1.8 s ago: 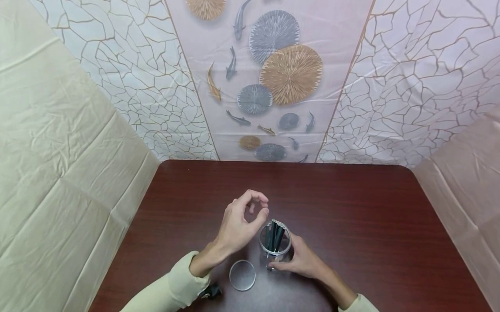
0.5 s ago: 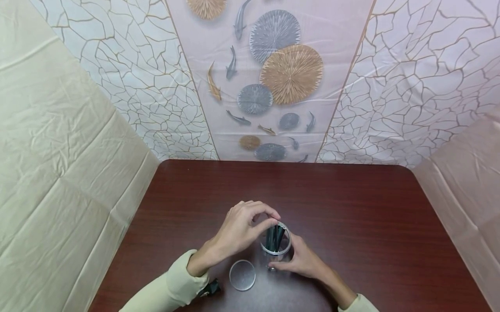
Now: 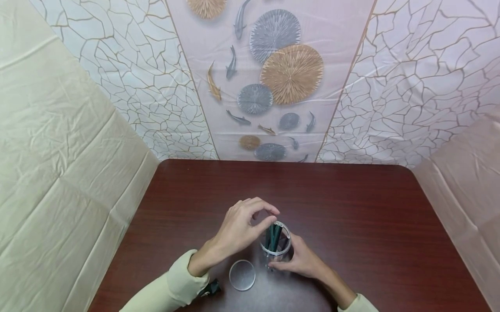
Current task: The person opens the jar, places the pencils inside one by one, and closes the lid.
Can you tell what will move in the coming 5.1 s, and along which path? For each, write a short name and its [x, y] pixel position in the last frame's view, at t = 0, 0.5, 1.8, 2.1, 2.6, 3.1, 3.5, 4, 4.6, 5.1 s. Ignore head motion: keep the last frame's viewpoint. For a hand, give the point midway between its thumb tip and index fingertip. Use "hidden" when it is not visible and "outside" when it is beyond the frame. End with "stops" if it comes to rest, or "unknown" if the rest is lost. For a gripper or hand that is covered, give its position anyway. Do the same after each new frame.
clear round plastic lid: [242, 275] [242, 275] [242, 275] [242, 275] [242, 275] [242, 275] [242, 275] [243, 277] [238, 253] [238, 213]
left hand: [282, 216] [278, 218] [281, 222] [277, 218] [269, 217] [260, 227] [261, 262] [258, 278] [252, 251] [251, 209]

